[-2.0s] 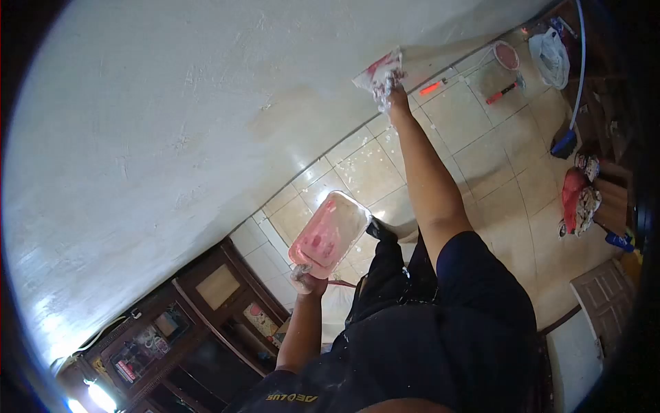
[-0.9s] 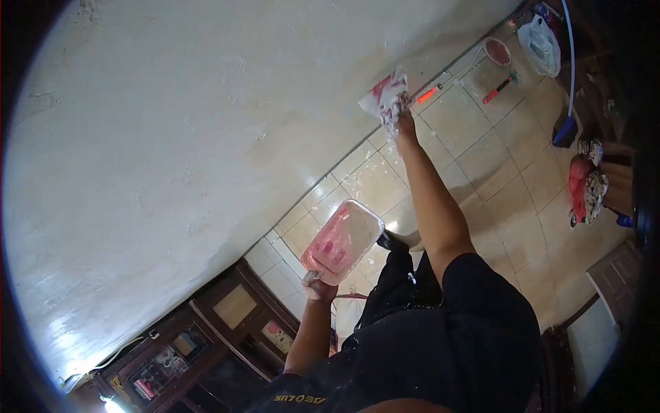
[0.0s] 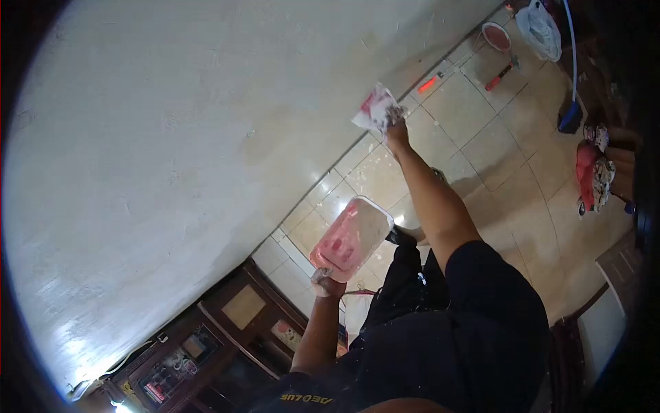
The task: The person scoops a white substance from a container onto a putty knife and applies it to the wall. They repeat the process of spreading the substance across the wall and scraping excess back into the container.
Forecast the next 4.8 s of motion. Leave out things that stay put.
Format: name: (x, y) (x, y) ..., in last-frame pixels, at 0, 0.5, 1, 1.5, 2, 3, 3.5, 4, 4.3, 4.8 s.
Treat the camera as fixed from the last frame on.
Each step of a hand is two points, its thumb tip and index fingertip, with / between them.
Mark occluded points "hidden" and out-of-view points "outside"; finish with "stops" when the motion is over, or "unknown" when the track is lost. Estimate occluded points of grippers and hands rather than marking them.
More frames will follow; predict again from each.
pink plastic container: (352, 239) (345, 240) (342, 223) (336, 255) (270, 252) (235, 292) (215, 306) (240, 309) (255, 305) (268, 295)
wide red putty knife: (376, 108) (372, 108) (484, 187) (418, 190) (396, 273) (311, 292) (275, 337) (239, 323) (276, 316) (277, 319)
left hand: (322, 264)/(332, 240) (320, 271)/(325, 242) (313, 265)/(317, 232) (323, 312)/(307, 255) (260, 293)/(270, 255) (234, 309)/(230, 285) (222, 320)/(203, 293) (236, 314)/(222, 293) (245, 308)/(237, 287) (248, 296)/(251, 275)
right hand: (379, 108)/(384, 103) (382, 105)/(380, 108) (477, 182)/(458, 215) (447, 188)/(431, 183) (403, 271)/(415, 255) (305, 298)/(315, 269) (266, 352)/(272, 343) (251, 342)/(248, 331) (272, 321)/(266, 305) (270, 320)/(268, 304)

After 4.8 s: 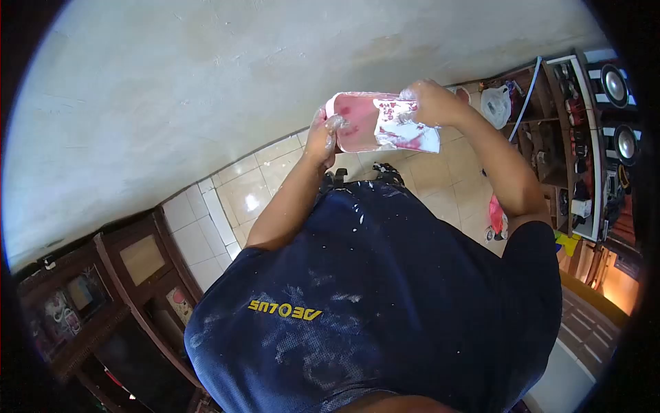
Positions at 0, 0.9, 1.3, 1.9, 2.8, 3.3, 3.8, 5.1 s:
pink plastic container: (366, 122) (366, 122) (362, 120) (378, 116) (333, 148) (331, 135) (327, 137) (323, 134)
wide red putty knife: (404, 124) (410, 135) (417, 129) (432, 123) (395, 75) (398, 72) (395, 69) (385, 54)
left hand: (341, 117)/(342, 105) (348, 121)/(348, 115) (343, 122)/(344, 115) (364, 120)/(358, 108) (316, 151)/(308, 139) (312, 128)/(312, 126) (307, 132)/(307, 128) (307, 125)/(307, 128)
right hand: (409, 117)/(408, 105) (431, 139)/(419, 136) (435, 150)/(432, 158) (456, 142)/(444, 124) (395, 75)/(398, 77) (397, 75)/(399, 75) (395, 70)/(397, 70) (385, 57)/(390, 59)

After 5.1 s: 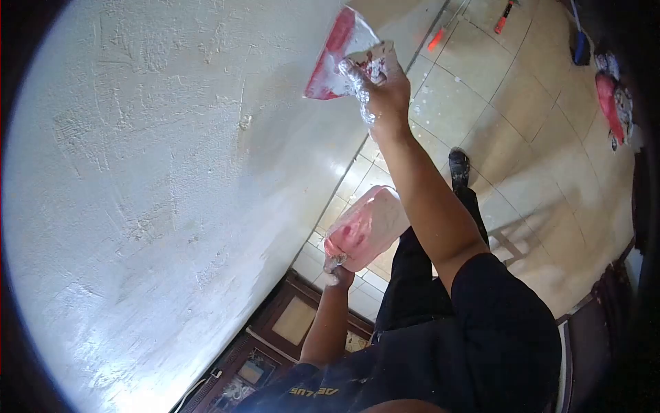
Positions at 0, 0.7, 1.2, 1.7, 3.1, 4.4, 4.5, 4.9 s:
wide red putty knife: (346, 59) (378, 85) (371, 89) (384, 50) (357, 64) (365, 44) (310, 14) (388, 84)
left hand: (336, 248)/(345, 225) (332, 243)/(344, 224) (331, 244)/(344, 223) (327, 240)/(339, 226) (326, 237)/(342, 224) (336, 251)/(341, 230) stops
right hand: (350, 66)/(363, 55) (377, 92)/(386, 84) (369, 94)/(383, 87) (390, 59)/(396, 50) (361, 73)/(375, 61) (392, 59)/(380, 49) (351, 28)/(342, 22) (412, 93)/(402, 86)

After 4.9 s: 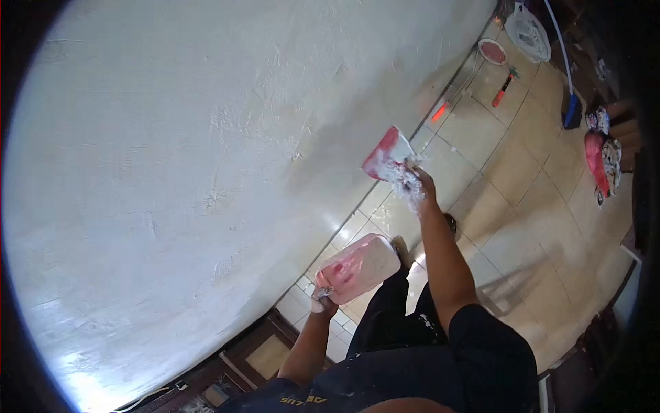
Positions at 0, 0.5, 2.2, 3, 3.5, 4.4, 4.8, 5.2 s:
pink plastic container: (358, 267) (359, 267) (332, 321) (265, 360) (256, 377) (251, 391) (251, 385) (255, 387)
wide red putty knife: (391, 157) (387, 173) (356, 97) (310, 348) (249, 398) (242, 399) (233, 402) (233, 408)
left hand: (329, 276)/(336, 264) (329, 278)/(336, 265) (313, 353)/(316, 323) (265, 377)/(255, 355) (253, 386)/(243, 366) (222, 383)/(228, 370) stops
right hand: (406, 166)/(401, 159) (395, 176)/(394, 177) (381, 113)/(368, 104) (328, 361)/(320, 350) (260, 411)/(253, 404) (247, 406)/(242, 399) (235, 408)/(233, 402) outside/(232, 409)

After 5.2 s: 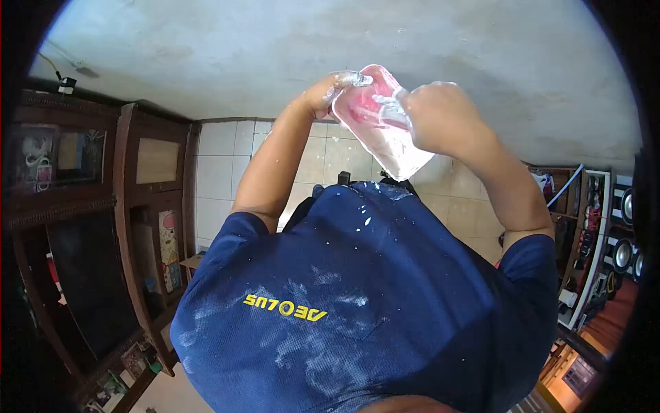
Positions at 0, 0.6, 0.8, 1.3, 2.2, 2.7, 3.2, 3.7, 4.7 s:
pink plastic container: (382, 122) (375, 113) (381, 111) (381, 113) (395, 116) (404, 113) (383, 117) (374, 119) (374, 123)
wide red putty knife: (391, 109) (409, 129) (417, 123) (396, 141) (430, 141) (448, 124) (460, 103) (451, 106) (449, 106)
left hand: (360, 78)/(369, 81) (361, 88)/(362, 84) (362, 88)/(363, 81) (359, 94)/(358, 90) (379, 100)/(382, 92) (390, 99)/(391, 91) (372, 101)/(370, 96) (365, 105)/(361, 98) (364, 109)/(363, 102)
right hand: (421, 119)/(414, 109) (424, 122)/(418, 114) (434, 121)/(427, 109) (416, 158)/(411, 147) (437, 160)/(434, 159) (456, 146)/(452, 132) (463, 113)/(462, 110) (448, 110)/(451, 109) (446, 111)/(445, 110)

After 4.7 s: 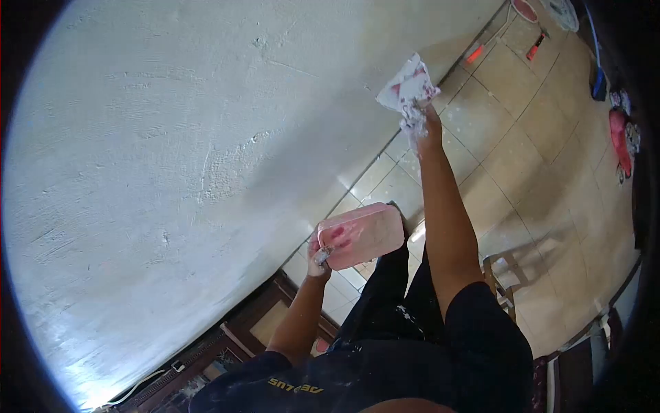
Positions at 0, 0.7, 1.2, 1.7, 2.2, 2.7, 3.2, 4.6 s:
pink plastic container: (360, 235) (363, 238) (362, 237) (370, 234) (368, 236) (369, 235) (381, 231) (380, 232)
wide red putty knife: (409, 87) (419, 107) (403, 118) (415, 97) (413, 78) (410, 77) (413, 35) (395, 74)
left hand: (332, 247)/(329, 223) (334, 249)/(332, 225) (332, 247)/(332, 224) (342, 243)/(339, 220) (340, 246)/(339, 222) (341, 243)/(340, 221) (353, 240)/(351, 216) (352, 239)/(355, 219)
right hand: (414, 102)/(414, 96) (428, 126)/(421, 117) (412, 131)/(409, 126) (425, 112)/(420, 106) (422, 89)/(411, 85) (415, 95)/(410, 91) (431, 62)/(420, 54) (411, 94)/(404, 88)

